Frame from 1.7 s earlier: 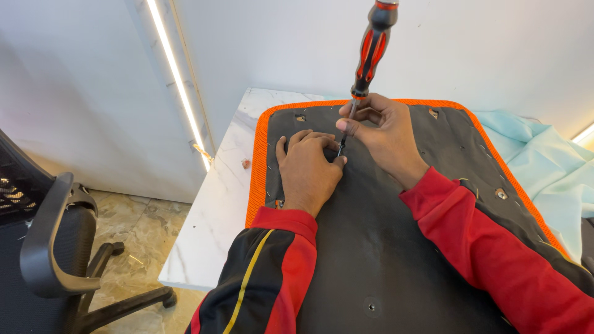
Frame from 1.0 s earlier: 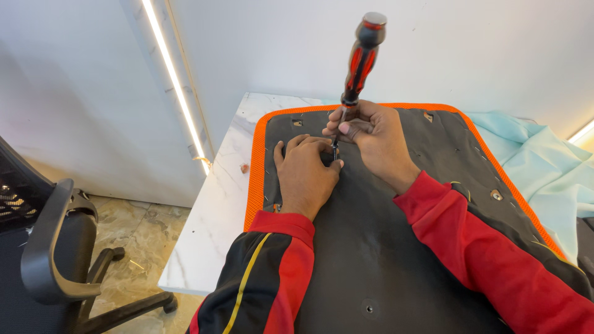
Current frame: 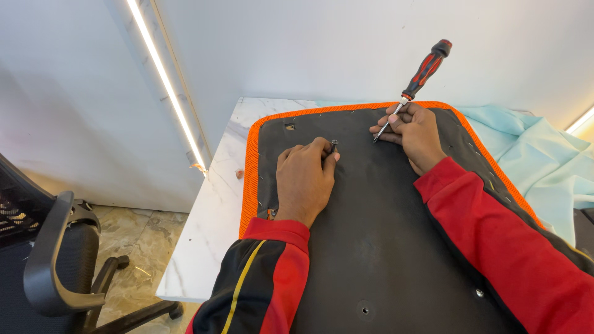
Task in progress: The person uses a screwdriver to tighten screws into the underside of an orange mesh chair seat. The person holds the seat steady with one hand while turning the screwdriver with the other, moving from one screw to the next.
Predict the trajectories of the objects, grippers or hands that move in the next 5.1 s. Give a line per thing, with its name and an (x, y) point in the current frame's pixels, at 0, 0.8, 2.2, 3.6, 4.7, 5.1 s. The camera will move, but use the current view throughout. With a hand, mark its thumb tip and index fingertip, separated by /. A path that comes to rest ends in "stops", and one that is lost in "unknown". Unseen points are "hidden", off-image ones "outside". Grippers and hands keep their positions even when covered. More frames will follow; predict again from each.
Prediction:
red and black screwdriver: (413, 88) (471, 94) (489, 79) (471, 75) (479, 75) (481, 78)
small black screw: (333, 146) (424, 135) (429, 144) (429, 135) stops
left hand: (336, 151)/(329, 154) (424, 142)/(417, 139) (425, 146)/(424, 144) (441, 136)/(434, 132) (431, 144)/(430, 131) (428, 147)/(430, 127)
right hand: (392, 116)/(386, 115) (446, 124)/(441, 120) (458, 113)/(453, 107) (445, 107)/(450, 97) (450, 111)/(453, 95) (444, 114)/(451, 105)

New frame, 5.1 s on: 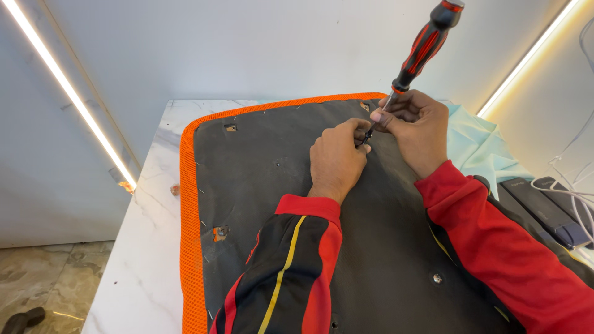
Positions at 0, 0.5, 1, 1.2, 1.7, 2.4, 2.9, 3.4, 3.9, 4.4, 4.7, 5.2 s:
left hand: (367, 146)/(367, 126) (372, 145)/(368, 127) (376, 135)/(369, 131) (377, 135)/(370, 130) (371, 132)/(370, 129) (354, 140)/(360, 115) (370, 140)/(365, 120) (371, 141)/(364, 125) (369, 138)/(366, 132) stops

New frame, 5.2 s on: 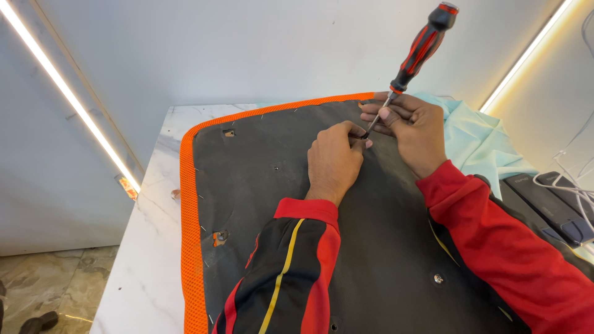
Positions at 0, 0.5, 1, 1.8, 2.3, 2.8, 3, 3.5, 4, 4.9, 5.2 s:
red and black screwdriver: (405, 76) (398, 77) (400, 79) (410, 83) (402, 81) (406, 82) (400, 79) (407, 82) (399, 83) (407, 86) (414, 88)
left hand: (365, 140)/(362, 135) (367, 149)/(358, 108) (364, 146)/(361, 108) (366, 145)/(362, 117) (357, 142)/(367, 116) (364, 146)/(362, 121) (362, 146)/(363, 123) (363, 148)/(365, 125) (359, 147)/(363, 127) (351, 145)/(361, 126) (350, 142)/(355, 125)
right hand: (382, 110)/(376, 96) (373, 114)/(374, 104) (372, 112)/(380, 107) (376, 112)/(381, 107) (375, 114)/(380, 107) (376, 113)/(378, 102) (380, 112)/(377, 101) (377, 112)/(381, 106) (374, 114)/(382, 105) (376, 114)/(382, 108) (383, 112)/(384, 103)

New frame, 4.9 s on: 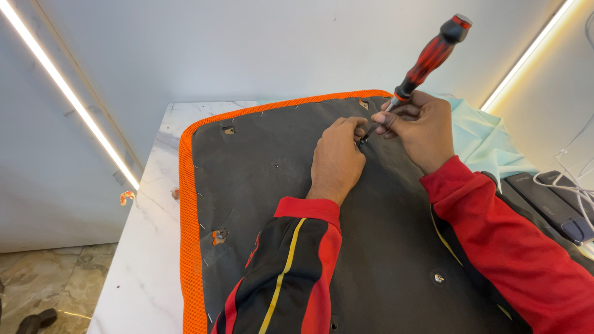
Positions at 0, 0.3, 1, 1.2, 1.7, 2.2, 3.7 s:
red and black screwdriver: (409, 83) (416, 85) (409, 81) (409, 82) (388, 80) (405, 83) (422, 105)
left hand: (352, 143)/(363, 124) (352, 140)/(356, 123) (358, 144)/(359, 124) (359, 147)/(360, 126) (362, 146)/(360, 130) (363, 146)/(360, 128) (368, 142)/(362, 133)
right hand: (378, 112)/(384, 106) (385, 110)/(386, 101) (382, 114)/(379, 104) (375, 116)/(380, 110) (369, 120)/(371, 111) (373, 114)/(373, 109) (387, 127)/(388, 116)

